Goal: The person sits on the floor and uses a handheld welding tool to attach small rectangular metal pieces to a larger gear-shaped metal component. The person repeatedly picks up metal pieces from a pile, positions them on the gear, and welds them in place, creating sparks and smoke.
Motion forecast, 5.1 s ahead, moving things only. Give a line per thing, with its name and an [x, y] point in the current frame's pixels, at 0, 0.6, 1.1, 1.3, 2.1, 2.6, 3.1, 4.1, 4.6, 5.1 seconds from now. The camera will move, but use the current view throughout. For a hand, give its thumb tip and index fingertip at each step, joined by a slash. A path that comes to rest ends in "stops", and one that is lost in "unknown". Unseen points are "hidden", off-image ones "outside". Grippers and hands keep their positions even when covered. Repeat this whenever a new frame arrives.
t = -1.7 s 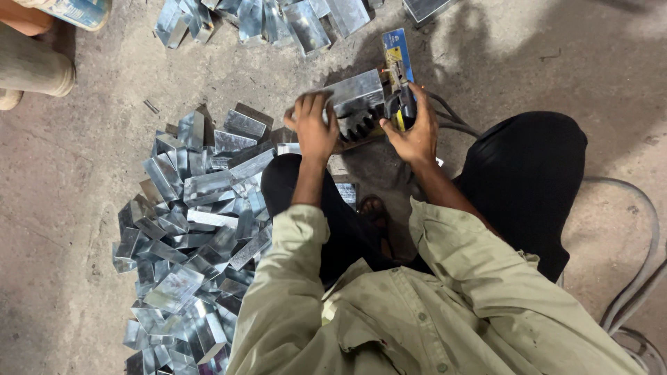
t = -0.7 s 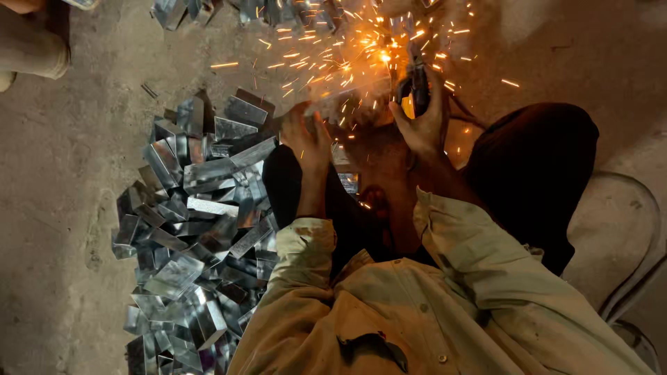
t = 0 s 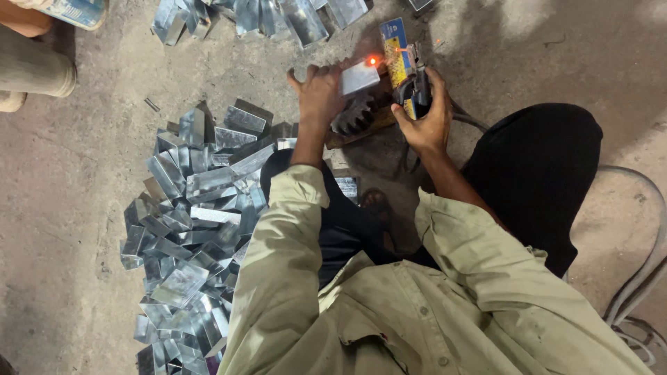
black welding electrode holder: [419, 87] [418, 86] [403, 97] [401, 97] [402, 109] [402, 108] [408, 104] [403, 107] [414, 104] [405, 107]
rectangular sheet-metal box: [346, 82] [346, 87] [340, 85] [338, 91] [338, 97] stops
left hand: [347, 94]/[338, 68] [327, 76]/[329, 59] [333, 101]/[337, 84] [334, 103]/[336, 86] [347, 130]/[338, 115] [339, 143]/[334, 136] [332, 143]/[329, 137] [333, 144]/[331, 139] [328, 143]/[326, 137] [327, 140]/[330, 141]
right hand: [395, 107]/[429, 68] [396, 108]/[428, 69] [387, 119]/[411, 80] [386, 121]/[408, 81] [390, 131]/[407, 95] [390, 131]/[407, 94] [391, 123]/[409, 92] [391, 132]/[404, 96] [394, 119]/[413, 86] [390, 127]/[408, 92]

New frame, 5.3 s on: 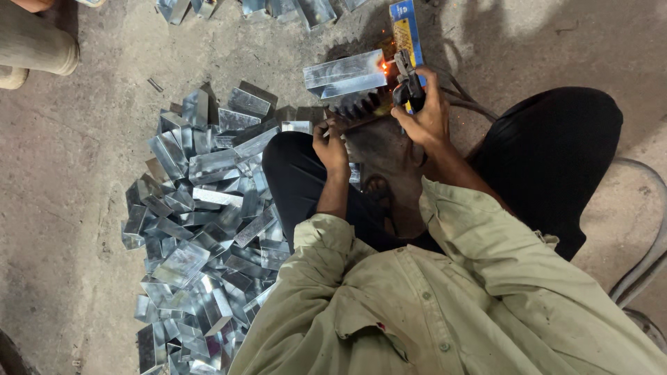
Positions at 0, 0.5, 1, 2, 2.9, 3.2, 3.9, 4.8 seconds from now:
black welding electrode holder: [412, 85] [411, 85] [421, 79] [442, 67] [411, 75] stops
left hand: [332, 122]/[335, 123] [332, 122]/[335, 122] [334, 121]/[336, 124] [337, 68]/[333, 64] [345, 56]/[353, 36] [372, 131]/[397, 122] [380, 264]/[384, 243] [387, 192]/[393, 188]
right hand: [396, 107]/[417, 69] [395, 109]/[415, 71] [404, 99]/[426, 62] [419, 87]/[454, 54] [391, 98]/[420, 60] [384, 99]/[412, 59] stops

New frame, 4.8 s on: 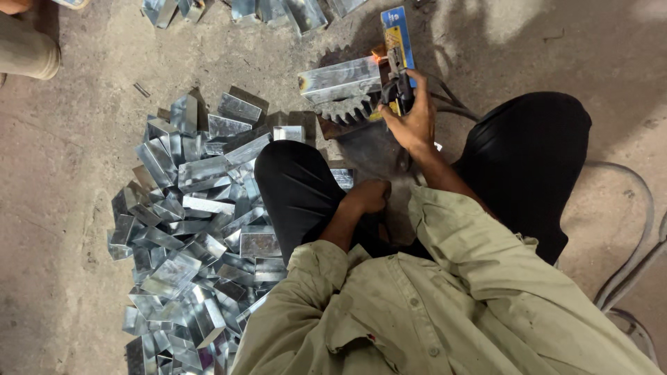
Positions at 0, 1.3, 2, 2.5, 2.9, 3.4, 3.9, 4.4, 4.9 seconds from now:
black welding electrode holder: [401, 87] [414, 85] [432, 88] [469, 81] [475, 77] [461, 74] [450, 94] [453, 103] [437, 94]
rectangular sheet-metal box: [341, 80] [341, 80] [352, 86] [377, 115] [382, 44] hidden hidden hidden hidden
left hand: [381, 200]/[386, 195] [364, 140]/[357, 115] [349, 105]/[344, 76] [374, 134]/[379, 115] [348, 52]/[362, 24] [260, 142]/[222, 129] [298, 260]/[280, 267] [280, 238]/[265, 234] [259, 228]/[247, 264]
right hand: [382, 107]/[408, 71] [393, 99]/[424, 66] [411, 104]/[444, 77] [439, 89]/[482, 66] [446, 83]/[492, 64] [443, 80]/[474, 62] [449, 79]/[447, 89] [450, 87]/[448, 92] [425, 99]/[438, 90]

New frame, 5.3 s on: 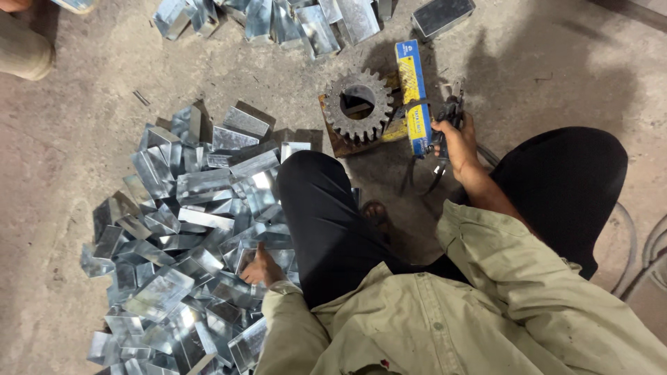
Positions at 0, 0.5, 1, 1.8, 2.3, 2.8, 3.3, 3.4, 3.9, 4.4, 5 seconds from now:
black welding electrode holder: [449, 119] [448, 114] [448, 110] [418, 115] [422, 109] [417, 112] [421, 114] [421, 115] [443, 100] [453, 98] [433, 108]
rectangular sheet-metal box: [265, 260] [228, 165] [348, 89] [356, 95] [356, 95] [356, 95] [356, 95] [356, 95] [356, 95] [365, 67] [375, 98]
left hand: [255, 235]/[239, 271] [212, 177]/[206, 160] [354, 84]/[358, 63] [349, 142]/[337, 125] [321, 135]/[318, 124] [317, 134]/[315, 125] [317, 134]/[317, 125] [318, 134]/[317, 124] [334, 120]/[337, 119] [355, 79]/[353, 74] [366, 91]/[368, 75]
right hand: [437, 123]/[448, 115] [432, 121]/[444, 109] [430, 122]/[449, 105] [403, 142]/[427, 97] [406, 139]/[430, 97] [405, 142]/[427, 98] [407, 143]/[425, 98] [407, 142]/[423, 99] [420, 122]/[453, 82] [428, 121]/[467, 83] [410, 131]/[441, 95]

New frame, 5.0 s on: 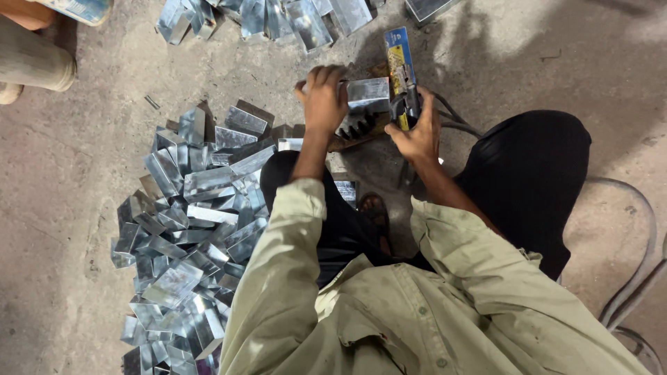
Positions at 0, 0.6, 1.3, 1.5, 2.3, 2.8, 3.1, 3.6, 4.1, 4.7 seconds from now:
black welding electrode holder: [410, 102] [408, 108] [415, 111] [420, 98] [431, 93] [428, 93] [414, 97] [406, 107] [404, 107] [414, 108]
rectangular sheet-metal box: [350, 96] [349, 97] [349, 97] [349, 97] [359, 83] [357, 87] [345, 83] [345, 85] [345, 85] [347, 80]
left hand: [343, 88]/[344, 72] [328, 142]/[326, 136] [323, 142]/[318, 133] [327, 130]/[318, 118] [361, 100]/[353, 91] [333, 83]/[343, 71] [336, 100]/[346, 76] [346, 137]/[336, 120] [334, 133]/[328, 121] [321, 129]/[316, 120]
right hand: [389, 127]/[417, 88] [390, 131]/[410, 92] [392, 127]/[415, 89] [398, 117]/[426, 80] [405, 119]/[444, 80] [404, 120]/[438, 81] [394, 125]/[424, 84] [392, 133]/[413, 91] [392, 130]/[409, 92] [395, 129]/[413, 87]

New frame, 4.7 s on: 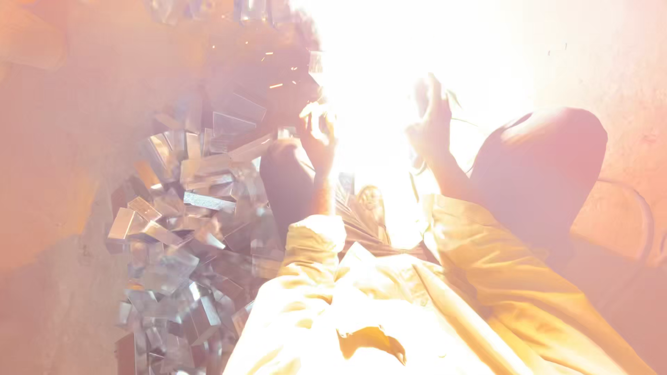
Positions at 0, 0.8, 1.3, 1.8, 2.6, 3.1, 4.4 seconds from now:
black welding electrode holder: [419, 97] [431, 84] [420, 93] [410, 91] [421, 90] [432, 80] [439, 91]
rectangular sheet-metal box: [351, 65] [353, 60] [357, 81] [352, 78] [352, 78] [364, 39] hidden
left hand: [323, 116]/[318, 106] [347, 56]/[344, 46] [355, 71]/[363, 58] [327, 120]/[322, 108] [321, 112]/[309, 98] [350, 47]/[357, 26] [290, 293]/[272, 291]
right hand: [399, 118]/[419, 75] [408, 106]/[443, 66] [398, 115]/[429, 77] [394, 120]/[420, 78] [397, 111]/[428, 70] [408, 102]/[447, 65] [417, 109]/[447, 76]

